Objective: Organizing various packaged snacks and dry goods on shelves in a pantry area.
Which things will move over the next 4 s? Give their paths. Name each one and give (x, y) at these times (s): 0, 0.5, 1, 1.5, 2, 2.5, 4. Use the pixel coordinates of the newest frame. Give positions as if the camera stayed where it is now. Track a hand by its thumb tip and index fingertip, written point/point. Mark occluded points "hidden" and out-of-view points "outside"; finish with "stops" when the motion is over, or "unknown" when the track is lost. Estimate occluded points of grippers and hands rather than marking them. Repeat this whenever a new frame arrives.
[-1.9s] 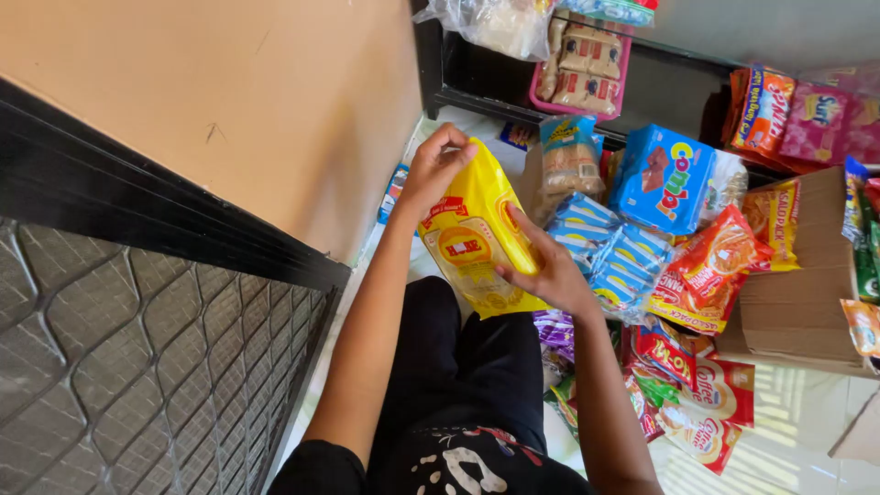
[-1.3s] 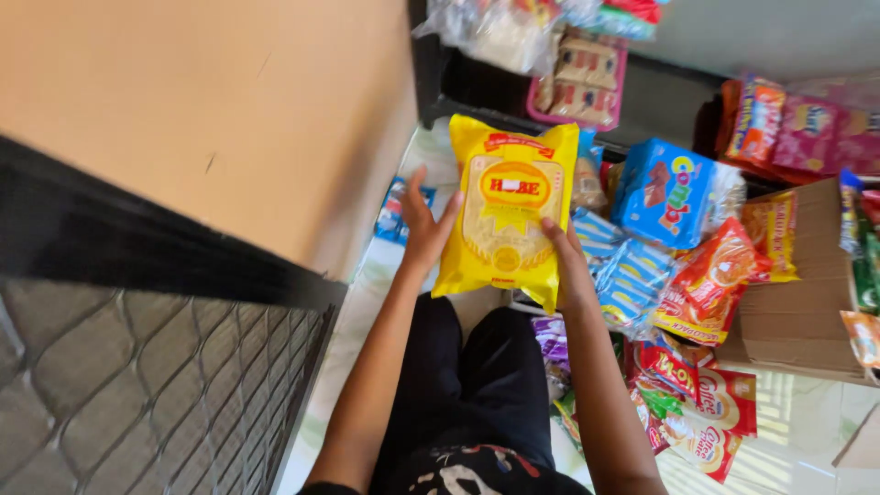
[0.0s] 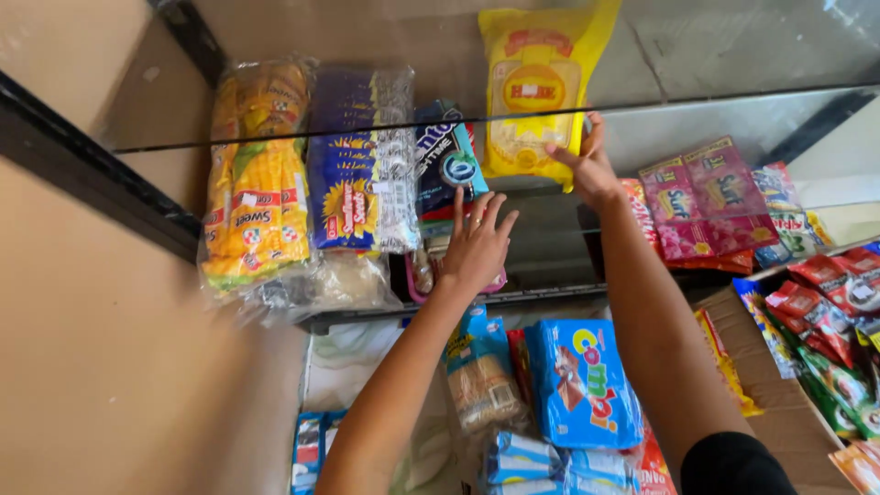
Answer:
yellow Hobe noodle packet: (538, 96) (527, 75) (506, 93) stops
dark blue Mentos bag: (447, 158) (447, 158) (454, 152) (447, 144) (389, 154) stops
blue Bear Brand milk pouch: (315, 451) (315, 451) (315, 451) (315, 451) (315, 451) (315, 451) (363, 470)
left hand: (507, 241)/(515, 214) (499, 233)/(503, 212) (425, 193)/(432, 165) (412, 178)/(417, 149) (398, 283)/(406, 243) (355, 441)/(341, 428) outside
right hand: (547, 149)/(578, 107) (534, 128)/(554, 98) (468, 139)/(473, 144) (455, 138)/(476, 118) (448, 218)/(458, 189) (363, 397)/(348, 394) (405, 407)/(367, 380)

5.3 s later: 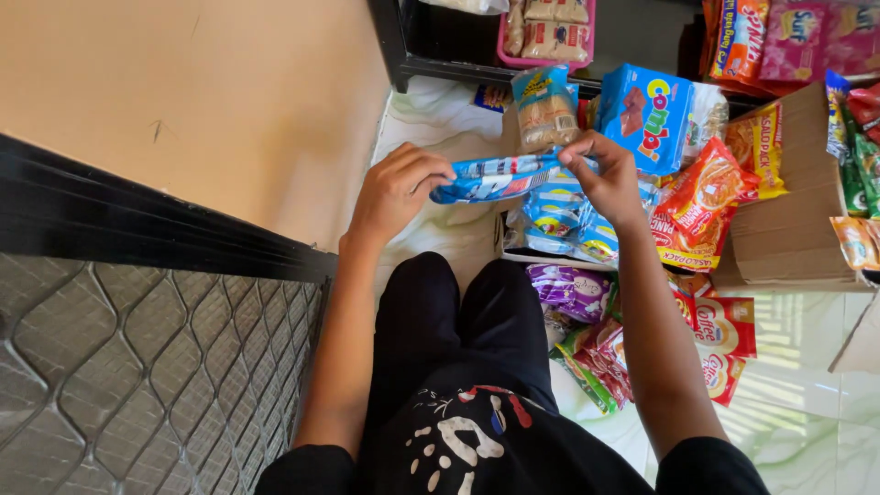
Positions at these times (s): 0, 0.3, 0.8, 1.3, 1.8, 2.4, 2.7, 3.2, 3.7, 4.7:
blue Bear Brand milk pouch: (498, 177) (466, 178) (445, 159) (486, 171) (496, 151) outside outside outside outside hidden
left hand: (442, 181)/(445, 176) (445, 154)/(443, 145) (402, 131)/(401, 128) (449, 213)/(411, 185) (456, 184)/(445, 156) (591, 43)/outside (595, 37)/outside (600, 39)/outside (621, 122)/(620, 55) (591, 252)/(580, 184)
right hand: (561, 162)/(564, 160) (507, 196)/(515, 172) (507, 164)/(521, 143) (535, 152)/(498, 140) (528, 144)/(510, 128) (665, 25)/(696, 4) outside outside (631, 74)/(659, 28) (640, 163)/(649, 169)

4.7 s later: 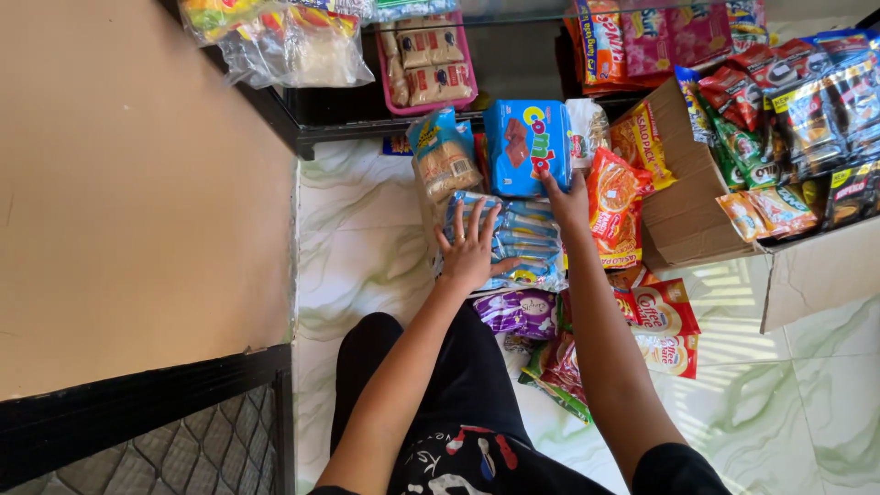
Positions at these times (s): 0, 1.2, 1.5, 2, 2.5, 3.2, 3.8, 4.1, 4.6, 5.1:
blue and yellow snack multipack: (505, 242) (505, 242) (505, 242) (505, 242) (498, 241) (472, 256) (392, 216) (398, 169) (456, 36) outside
left hand: (521, 265)/(495, 206) (516, 253)/(494, 194) (515, 252)/(492, 193) (516, 252)/(492, 193) (508, 251)/(479, 197) (460, 261)/(451, 175) (410, 211)/(392, 179) (412, 181)/(408, 152) (442, 79)/(480, 82) (498, 53)/(501, 39)
right hand: (543, 171)/(556, 170) (527, 205)/(562, 179) (523, 206)/(554, 180) (525, 201)/(557, 177) (546, 222)/(540, 220) (501, 181)/(491, 180) (452, 196)/(456, 178) (467, 190)/(486, 152) (491, 143)/(501, 88) (586, 40)/(603, 24)

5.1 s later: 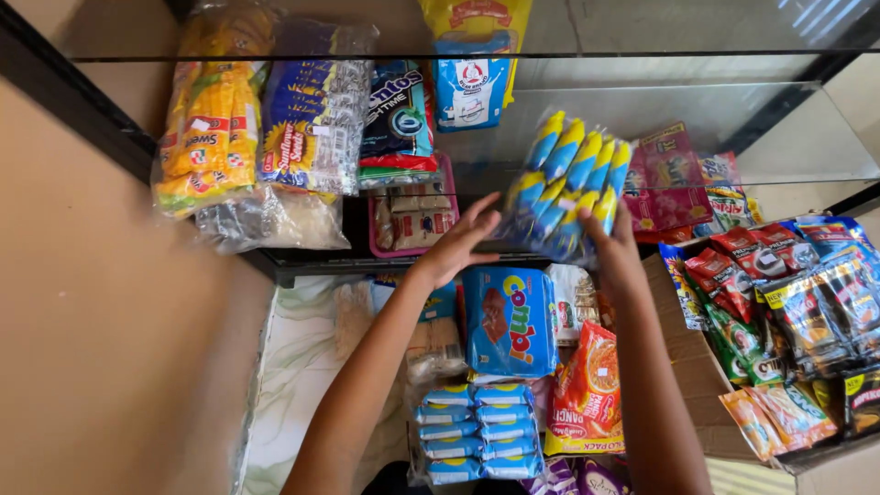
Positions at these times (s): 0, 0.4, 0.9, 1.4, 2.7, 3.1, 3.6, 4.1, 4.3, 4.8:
blue and yellow snack multipack: (567, 186) (565, 117) (592, 87) (563, 74) hidden hidden hidden hidden hidden hidden
blue and yellow snack multipack: (477, 432) (477, 432) (477, 432) (477, 432) (477, 432) (493, 409) (492, 408) (485, 418) (465, 432) (433, 446)
left hand: (492, 217)/(496, 197) (551, 214)/(562, 176) (549, 143)/(541, 89) (546, 182)/(545, 141) (512, 370)/(493, 324) (488, 396)/(470, 351) (459, 400)/(452, 382) (422, 397)/(433, 387) (394, 408)/(402, 396) (331, 443)/(347, 404)
right hand: (585, 210)/(600, 190) (618, 120)/(616, 110) (596, 131)/(618, 104) (577, 116)/(596, 93) (504, 324)/(513, 291) (489, 366)/(468, 349) (489, 399)/(475, 382) (534, 397)/(538, 377) (526, 403)/(524, 385) (507, 398)/(503, 368)

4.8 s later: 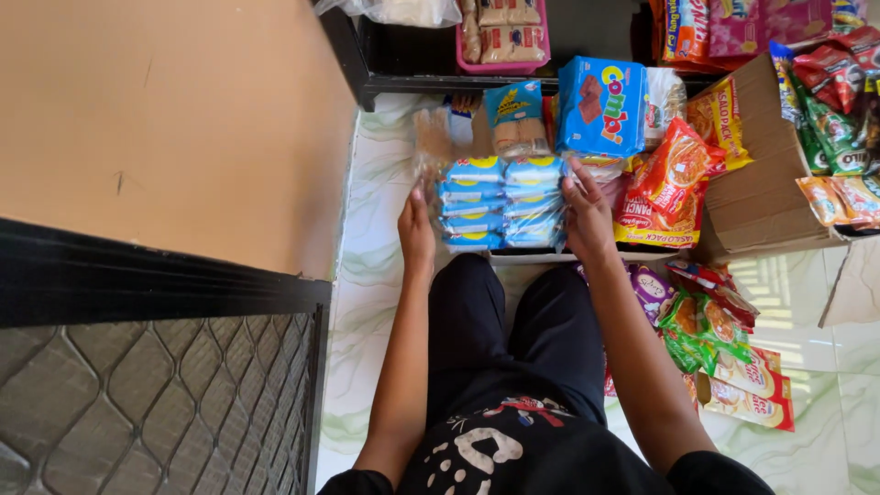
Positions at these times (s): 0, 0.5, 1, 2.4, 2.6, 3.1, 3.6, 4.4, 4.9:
blue and yellow snack multipack: (500, 202) (482, 199) (462, 126) outside outside outside outside outside outside
left hand: (415, 191)/(425, 174) (389, 169)/(410, 153) (462, 148)/(464, 123) outside outside outside (610, 3)/outside (613, 36)/outside outside
right hand: (566, 181)/(564, 160) (554, 194)/(543, 158) (487, 224)/(534, 154) outside outside (619, 3)/outside outside outside outside

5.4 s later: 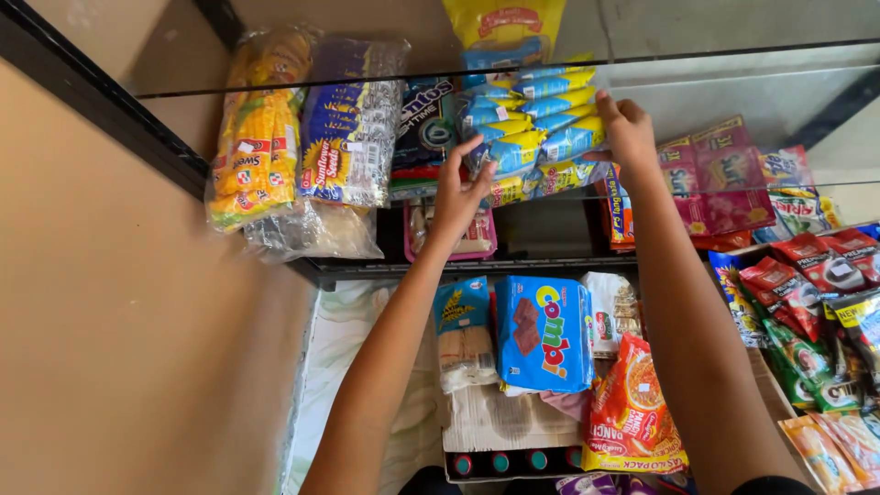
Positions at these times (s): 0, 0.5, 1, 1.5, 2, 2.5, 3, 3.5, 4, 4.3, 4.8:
blue and yellow snack multipack: (533, 121) (564, 152) (534, 189) (534, 170) (507, 238) (525, 227) (540, 156) (530, 122) (532, 109) (498, 113) (410, 76)
blue and yellow snack multipack: (543, 183) (543, 183) (543, 183) (543, 183) (543, 183) (543, 183) (543, 183) (543, 183) (543, 183) (512, 161) (475, 135)
left hand: (495, 164)/(484, 139) (479, 194)/(454, 135) (474, 174)/(459, 129) (478, 136)/(455, 108) (489, 168)/(478, 128) (484, 262)/(437, 216) (472, 199)/(499, 167) (508, 199)/(518, 165) (502, 178)/(495, 149) (443, 129)/(424, 109) (397, 69)/(370, 43)
right hand: (605, 92)/(596, 112) (600, 192)/(610, 147) (636, 238)/(619, 178) (664, 183)/(646, 166) (559, 232)/(523, 222) (568, 275)/(549, 234) (588, 135)/(598, 97) (583, 80)/(587, 72) (584, 95)/(603, 65) (539, 140)/(588, 104) (535, 140)/(536, 115)

